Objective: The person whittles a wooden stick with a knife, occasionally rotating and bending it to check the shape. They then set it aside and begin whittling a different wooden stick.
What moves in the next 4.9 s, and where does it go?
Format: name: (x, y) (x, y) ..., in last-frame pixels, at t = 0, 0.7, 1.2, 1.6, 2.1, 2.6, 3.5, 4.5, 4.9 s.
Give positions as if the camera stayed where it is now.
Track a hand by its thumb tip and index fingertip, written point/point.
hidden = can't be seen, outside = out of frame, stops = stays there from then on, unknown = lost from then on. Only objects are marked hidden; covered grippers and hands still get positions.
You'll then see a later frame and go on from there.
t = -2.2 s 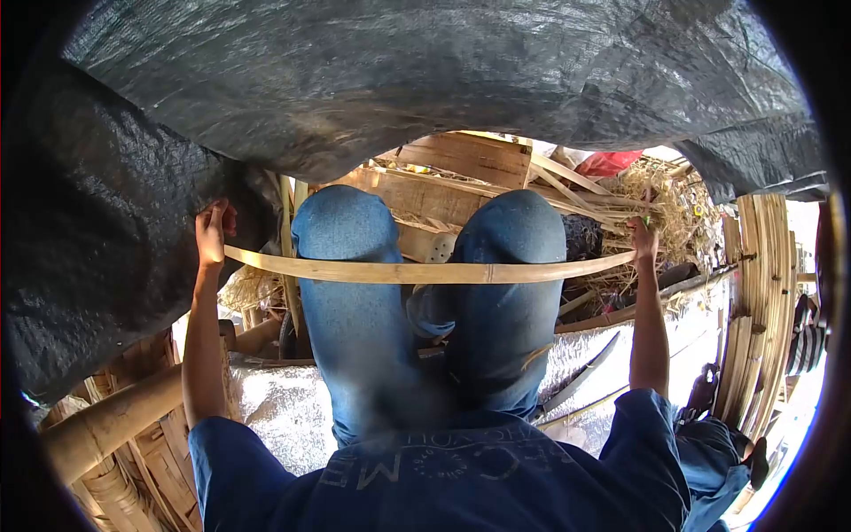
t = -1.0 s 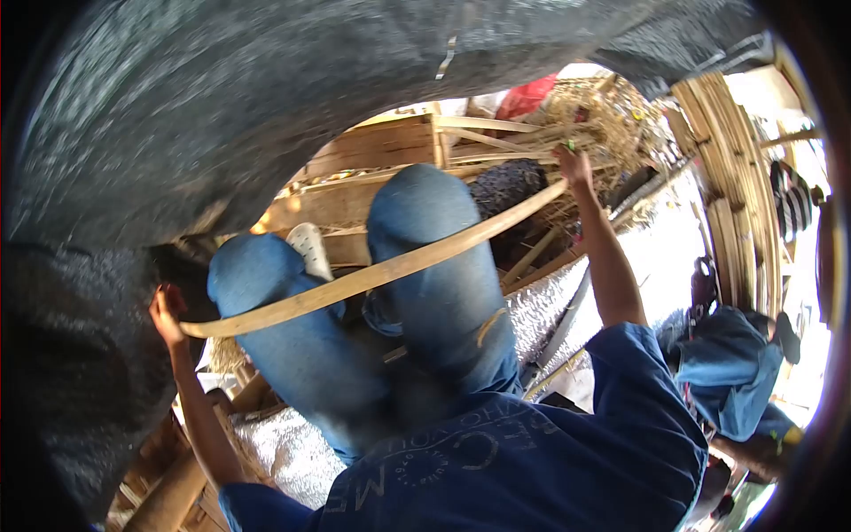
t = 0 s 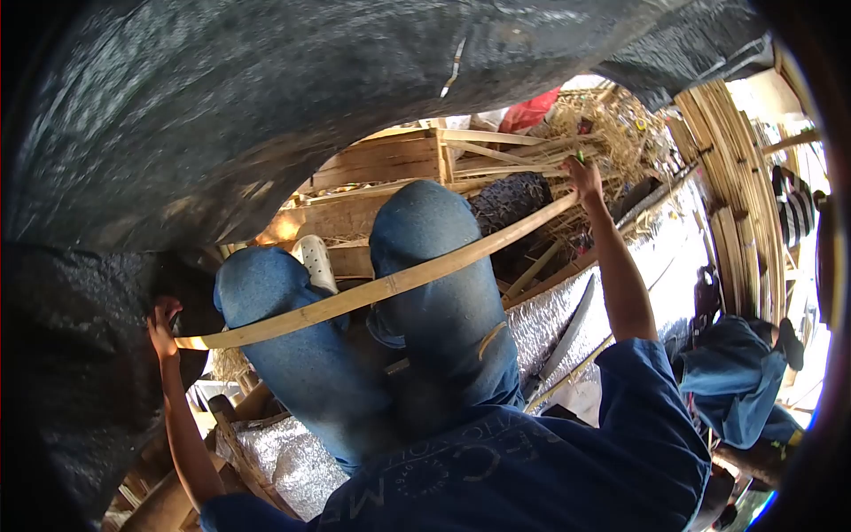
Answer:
long flat bamboo strip: (391, 285) (353, 294) (378, 293) (379, 292) (380, 291) (397, 274) (506, 280) (489, 289) (421, 300)
small knife with green handle: (580, 154) (589, 157) (588, 156) (583, 156) (583, 155) (625, 153) (691, 165) (677, 207) (672, 212)
left hand: (157, 305)/(170, 301) (161, 301)/(177, 305) (160, 308)/(174, 305) (162, 302)/(180, 305) (163, 299)/(181, 303) (132, 343)/(145, 345) (144, 348)/(146, 359) (134, 380)/(122, 380) (374, 403)/(353, 347)
right hand: (568, 156)/(563, 165) (574, 158)/(573, 169) (577, 160)/(574, 170) (572, 160)/(569, 169) (572, 158)/(570, 168) (615, 153)/(612, 158) (677, 150)/(674, 159) (681, 193)/(673, 202) (679, 195)/(668, 205)

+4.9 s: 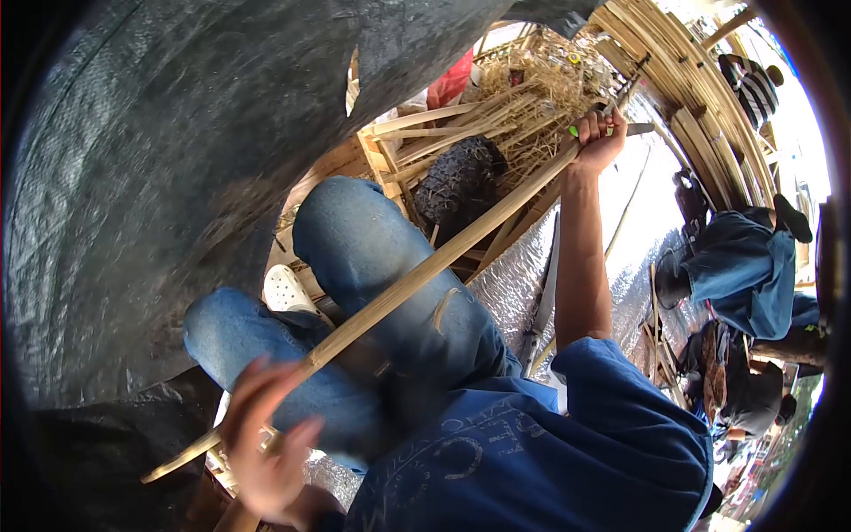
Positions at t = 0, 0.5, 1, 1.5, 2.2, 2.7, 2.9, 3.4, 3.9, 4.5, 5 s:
long flat bamboo strip: (386, 302) (422, 263) (390, 208) (398, 216) (419, 230) (422, 231) (423, 231) (435, 250) (442, 290) (480, 303) (476, 305)
small knife with green handle: (614, 129) (665, 145) (505, 148) (524, 143) (543, 122) (535, 127) (549, 124) (540, 141) (477, 246) (578, 157) (550, 196)
left hand: (327, 421)/(292, 375) (424, 285)/(418, 257) (398, 218)/(385, 187) (396, 231)/(384, 199) (415, 254)/(406, 219) (413, 256)/(405, 221) (413, 256)/(406, 220) (426, 270)/(419, 233) (440, 300)/(417, 246) (470, 330)/(465, 299) (460, 334)/(462, 301)
right hand: (615, 109)/(608, 122) (654, 131)/(641, 128) (521, 152)/(497, 166) (528, 148)/(518, 180) (543, 136)/(526, 166) (543, 138)/(532, 169) (546, 134)/(531, 162) (557, 149)/(542, 173) (539, 209)/(523, 218) (585, 162)/(571, 185) (575, 195)/(559, 215)

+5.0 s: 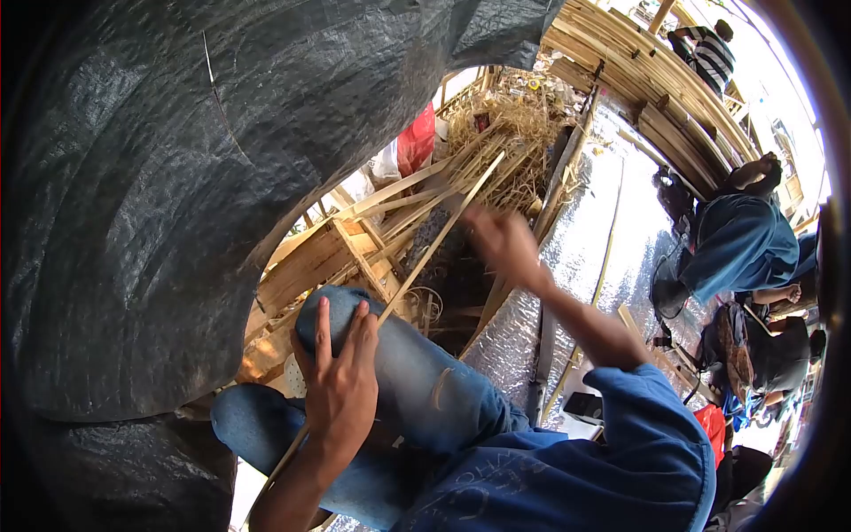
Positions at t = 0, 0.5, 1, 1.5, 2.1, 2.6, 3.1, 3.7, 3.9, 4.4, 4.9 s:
long flat bamboo strip: (380, 321) (376, 319) (378, 310) (369, 307) (365, 309) (360, 316) (331, 350) (335, 332) (324, 322) (302, 298) (287, 291)
small knife with green handle: (460, 213) (470, 192) (512, 141) (492, 147) (434, 216) (464, 166) (427, 223) (465, 164) (431, 179) (360, 219) (441, 118)
left hand: (368, 349)/(365, 317) (366, 344)/(360, 317) (368, 337)/(360, 308) (361, 331)/(353, 301) (357, 329)/(349, 299) (359, 330)/(352, 304) (309, 428)/(285, 412) (306, 379)/(298, 394) (302, 355)/(301, 384) (283, 331)/(283, 360) (267, 321)/(270, 362)
right hand: (480, 203)/(480, 230) (477, 200)/(484, 233) (519, 147)/(516, 175) (496, 148)/(495, 175) (454, 205)/(451, 218) (462, 182)/(468, 216) (434, 221)/(439, 255) (471, 168)/(473, 200) (436, 190)/(435, 219) (390, 194)/(403, 219) (441, 124)/(440, 153)

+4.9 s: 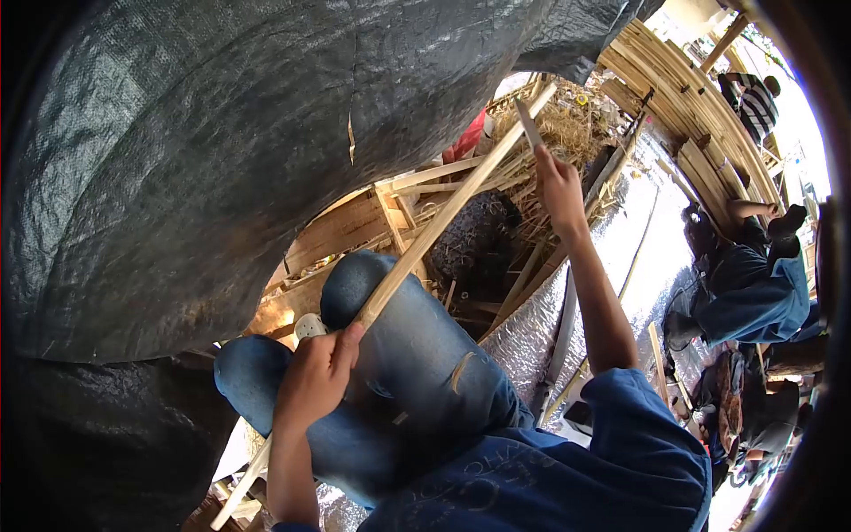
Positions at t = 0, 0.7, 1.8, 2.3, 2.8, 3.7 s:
long flat bamboo strip: (379, 299) (399, 313) (398, 306) (396, 310) (405, 298) (400, 299)
small knife with green handle: (537, 146) (461, 243) (534, 176) (480, 216) (574, 198) (541, 209)
left hand: (359, 330)/(350, 366) (389, 336)/(373, 354) (368, 344)/(352, 359) (372, 348)/(354, 365) (370, 345)/(362, 364) (341, 358)/(330, 355)
right hand: (538, 153)/(528, 178) (487, 232)/(483, 259) (519, 199)/(512, 233) (503, 215)/(498, 237) (572, 183)/(572, 203) (556, 218)/(536, 232)

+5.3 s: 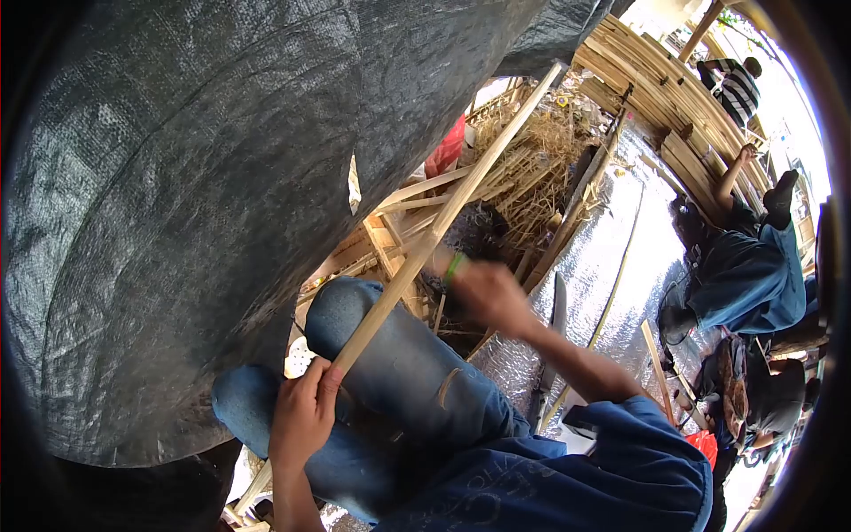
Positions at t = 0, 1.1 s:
small knife with green handle: (447, 262) (470, 238)
right hand: (462, 273)/(471, 270) (477, 240)/(478, 264)

